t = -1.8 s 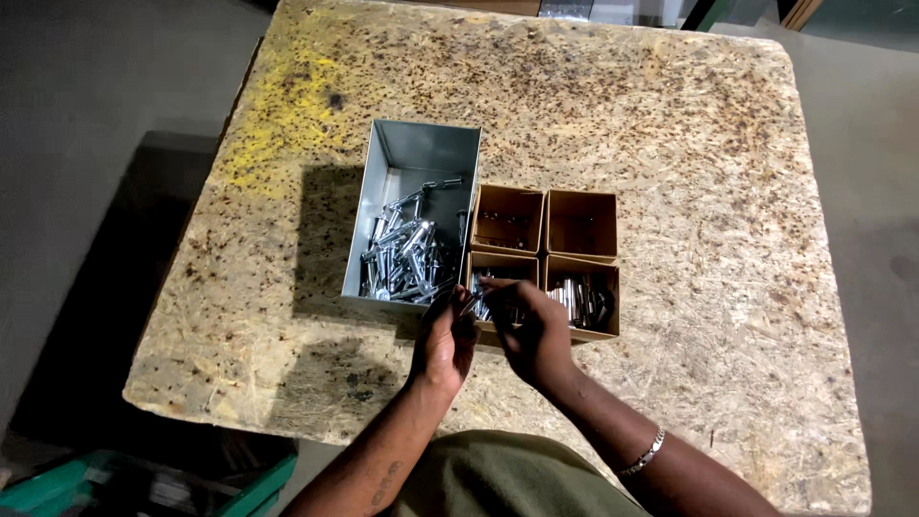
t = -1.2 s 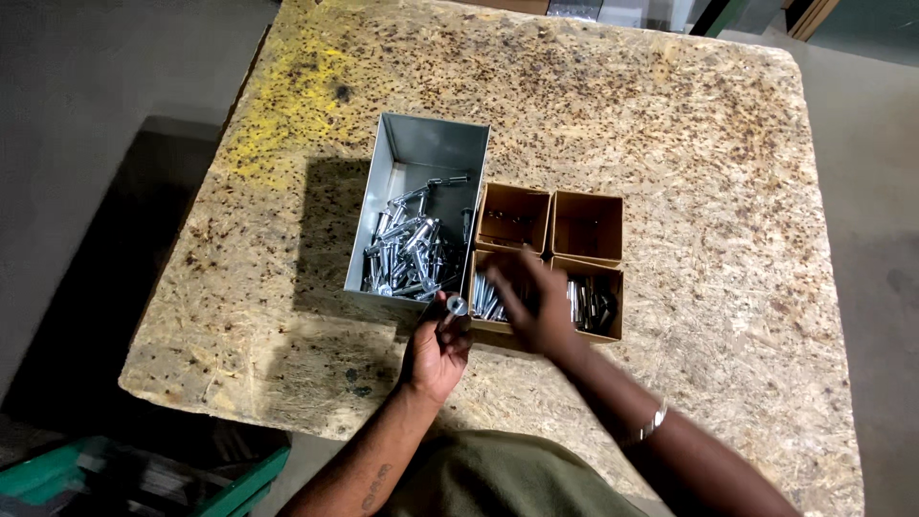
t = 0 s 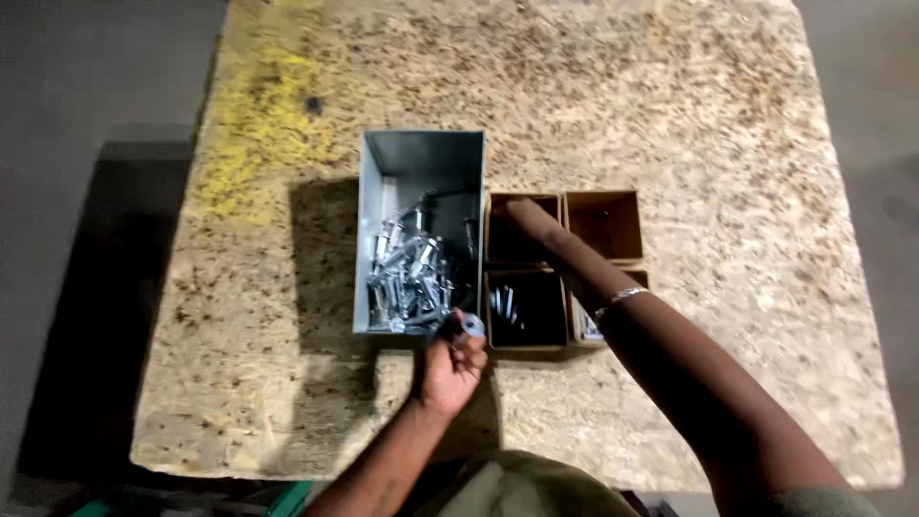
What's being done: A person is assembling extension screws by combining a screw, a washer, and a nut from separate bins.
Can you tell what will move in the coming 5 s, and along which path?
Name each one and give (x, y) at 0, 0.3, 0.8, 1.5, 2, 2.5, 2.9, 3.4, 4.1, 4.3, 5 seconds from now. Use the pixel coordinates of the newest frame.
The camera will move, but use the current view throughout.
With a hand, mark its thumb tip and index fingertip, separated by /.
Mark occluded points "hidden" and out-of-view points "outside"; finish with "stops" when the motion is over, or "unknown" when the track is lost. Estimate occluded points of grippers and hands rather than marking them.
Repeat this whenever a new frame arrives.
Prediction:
long silver screw with sleeve: (462, 335) (481, 307) (521, 319) (492, 335) (481, 318) (480, 320) (484, 317) (489, 319) (506, 372) (466, 319) hidden
flat silver washer: (472, 326) (487, 295) (530, 308) hidden hidden hidden hidden hidden hidden hidden hidden
small metal nut: hidden (527, 247) (555, 316) (514, 328) (505, 316) (502, 318) (507, 317) (511, 321) hidden hidden hidden
left hand: (459, 319)/(462, 316) (474, 297)/(472, 304) (527, 313)/(521, 311) (475, 334)/(488, 326) (483, 322)/(481, 318) (484, 319)/(483, 315) (489, 320)/(486, 313) (490, 322)/(490, 314) (533, 363)/(528, 365) (474, 324)/(482, 323) (499, 309)/(510, 295)
right hand: (498, 218)/(496, 220) (537, 246)/(527, 243) (571, 325)/(565, 324) (528, 348)/(524, 332) (516, 326)/(514, 318) (516, 328)/(506, 307) (520, 318)/(522, 319) (538, 330)/(522, 310) (532, 341)/(531, 377) (542, 348)/(540, 374) (596, 302)/(585, 293)

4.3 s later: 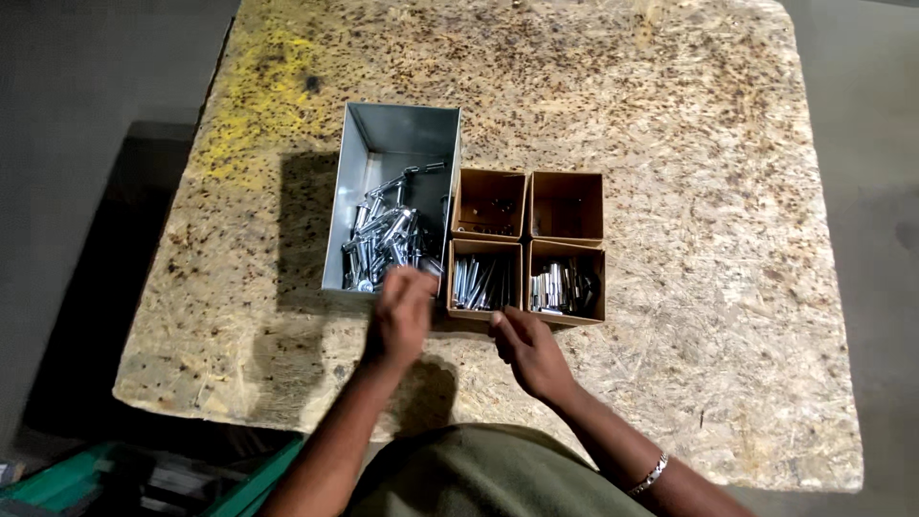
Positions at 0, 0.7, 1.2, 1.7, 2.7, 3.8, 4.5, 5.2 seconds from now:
silver metal sleeve: hidden hidden (561, 279) (562, 264) (452, 298) (453, 301) (462, 284) hidden
flat silver washer: hidden hidden hidden hidden hidden hidden (467, 269) (445, 290)
left hand: (433, 293)/(440, 292) (465, 286)/(476, 274) (487, 293)/(489, 273) (493, 283)/(504, 278) (445, 305)/(458, 312) (446, 305)/(455, 312) (443, 290)/(452, 297) (427, 291)/(435, 292)
right hand: (494, 319)/(491, 345) (559, 287)/(550, 278) (557, 291)/(565, 276) (574, 256)/(590, 254) (533, 227)/(532, 201) (554, 216)/(539, 207) (477, 282)/(464, 279) (465, 234)/(474, 216)

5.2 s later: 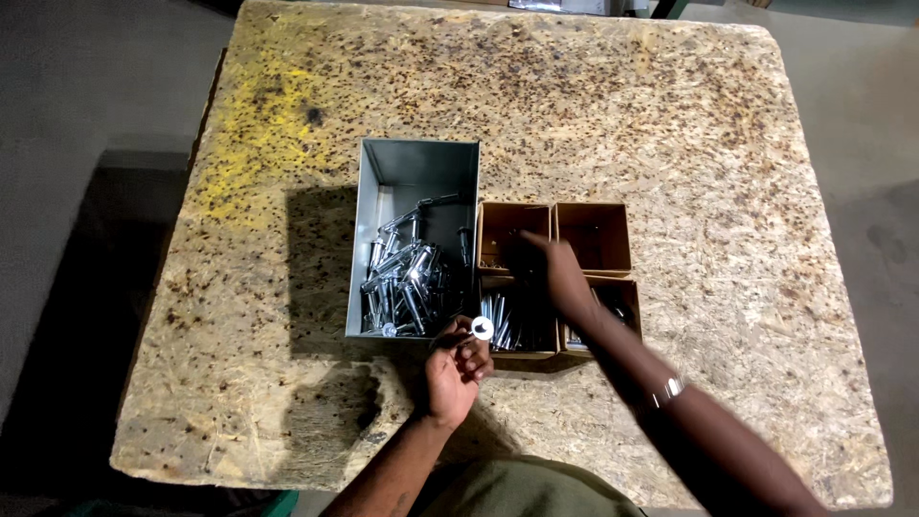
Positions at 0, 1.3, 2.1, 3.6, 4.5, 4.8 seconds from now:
long silver screw: (472, 337) (504, 330) (499, 334) (481, 352) hidden hidden
silver metal sleeve: hidden (507, 328) (499, 332) (484, 352) hidden hidden
flat silver washer: (482, 329) (519, 320) (513, 324) hidden hidden hidden
small metal nut: hidden (531, 318) (525, 323) (502, 346) hidden hidden
left hand: (465, 330)/(472, 331) (489, 337)/(493, 347) (474, 337)/(486, 340) (464, 356)/(480, 347) (506, 310)/(515, 295) (503, 307)/(505, 299)
right hand: (501, 270)/(508, 250) (532, 325)/(522, 312) (519, 316)/(534, 324) (500, 345)/(506, 357) (543, 318)/(545, 332) (570, 292)/(575, 294)

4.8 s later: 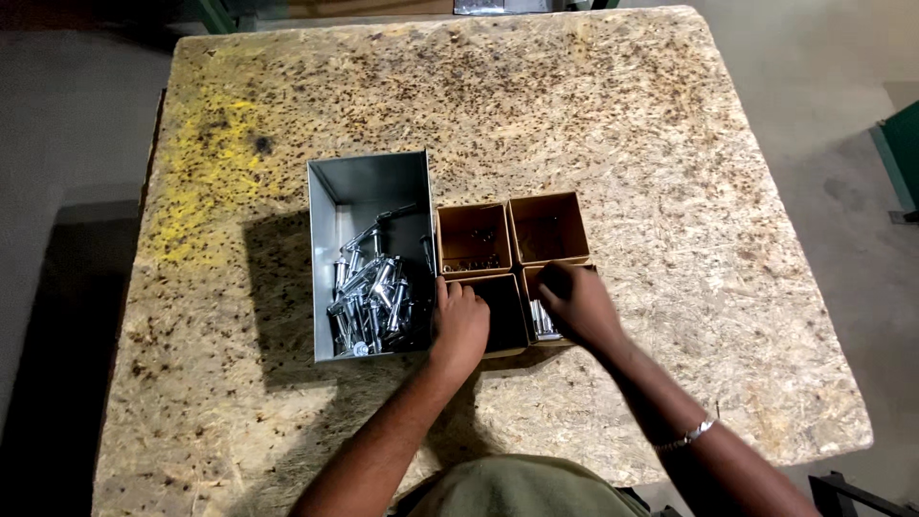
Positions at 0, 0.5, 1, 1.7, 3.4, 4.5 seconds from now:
long silver screw: hidden (483, 312) (447, 311) (470, 322) (466, 339) (481, 329)
silver metal sleeve: hidden hidden hidden (533, 284) (468, 334) (483, 323)
left hand: (472, 313)/(472, 304) (492, 324)/(487, 309) (449, 320)/(432, 313) (465, 328)/(456, 311) (455, 335)/(476, 345) (472, 321)/(490, 338)
right hand: (528, 289)/(535, 291) (549, 325)/(543, 315) (556, 304)/(547, 300) (549, 280)/(553, 269) (539, 258)/(537, 257) (538, 244)/(518, 244)

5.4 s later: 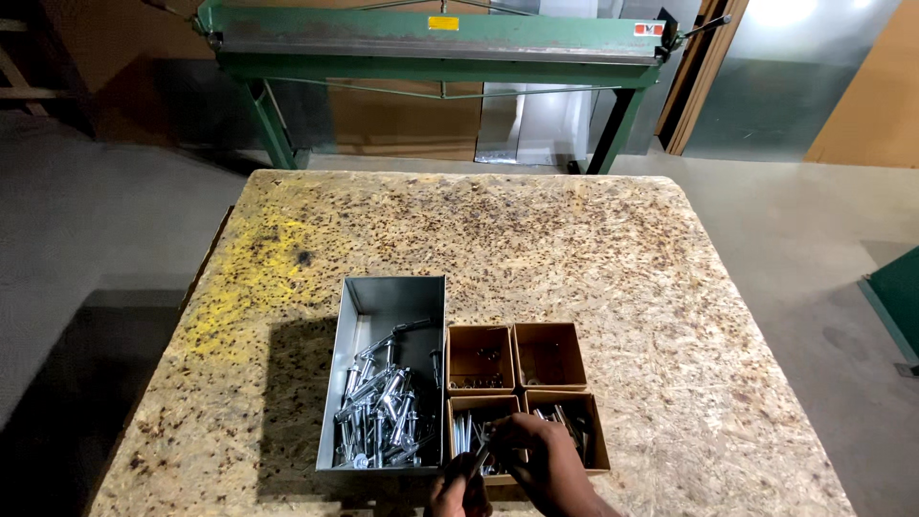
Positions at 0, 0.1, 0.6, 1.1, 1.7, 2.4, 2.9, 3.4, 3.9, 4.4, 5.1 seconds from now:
long silver screw: (480, 458) (479, 459) (457, 461) (445, 466) (440, 461) (444, 452) (444, 447) (466, 462) (488, 461) (500, 463) (498, 467)
silver metal sleeve: (481, 455) (480, 456) (457, 461) (445, 466) (440, 461) (444, 452) (444, 447) (467, 460) (489, 459) (501, 461) (501, 465)
flat silver washer: (491, 441) (490, 440) (461, 447) (451, 451) (448, 445) (451, 439) (452, 433) (474, 446) (499, 451) (513, 453) hidden
small metal nut: hidden hidden hidden hidden hidden hidden hidden (484, 428) (523, 451) (532, 451) (532, 460)
left hand: (467, 453)/(483, 458) (466, 451)/(476, 457) (446, 465)/(460, 467) (436, 463)/(456, 468) (433, 456)/(451, 462) (435, 451)/(450, 455) (436, 447)/(452, 449) (454, 455)/(463, 473) (477, 468)/(485, 466) (489, 463)/(491, 476) (486, 453)/(491, 463)
right hand: (495, 454)/(488, 448) (493, 462)/(484, 445) (497, 406)/(492, 393) (470, 365)/(470, 363) (469, 378)/(470, 381) (479, 378)/(475, 380) (472, 364)/(467, 371) (492, 442)/(480, 440) (531, 452)/(530, 460) (533, 450)/(542, 456) (533, 462)/(535, 455)

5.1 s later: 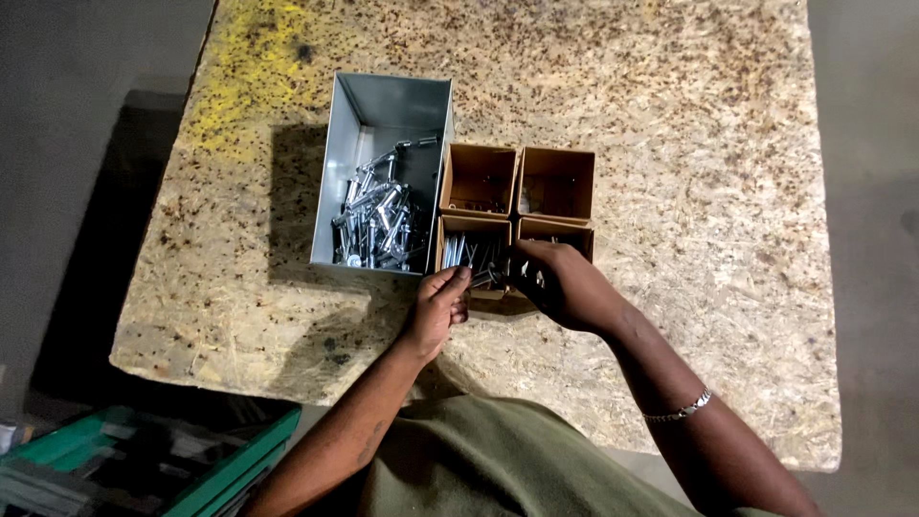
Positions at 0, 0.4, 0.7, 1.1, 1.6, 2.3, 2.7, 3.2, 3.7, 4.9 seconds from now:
long silver screw: (478, 281) (487, 283) (487, 288) (375, 221) hidden hidden hidden hidden hidden hidden
silver metal sleeve: (481, 280) (488, 283) (487, 288) (375, 221) hidden hidden hidden hidden hidden hidden
long silver screw: hidden hidden hidden hidden hidden (469, 240) (489, 264) (471, 270) (452, 265) (463, 273)
silver metal sleeve: hidden hidden hidden hidden hidden (545, 239) (532, 232) (483, 262) (455, 258) (467, 268)
left hand: (468, 268)/(472, 277) (473, 275)/(477, 285) (481, 292)/(486, 287) (378, 236)/(380, 228) (482, 263)/(479, 260) (462, 260)/(470, 244) (474, 280)/(489, 269) (460, 271)/(474, 262) (452, 271)/(466, 276) (463, 280)/(474, 285)
right hand: (504, 277)/(508, 271) (511, 289)/(515, 278) (504, 266)/(508, 305) (527, 281)/(531, 285) (540, 253)/(532, 256) (549, 263)/(546, 239) (517, 252)/(546, 203) (486, 280)/(491, 235) (540, 195)/(549, 178) (496, 235)/(506, 210)

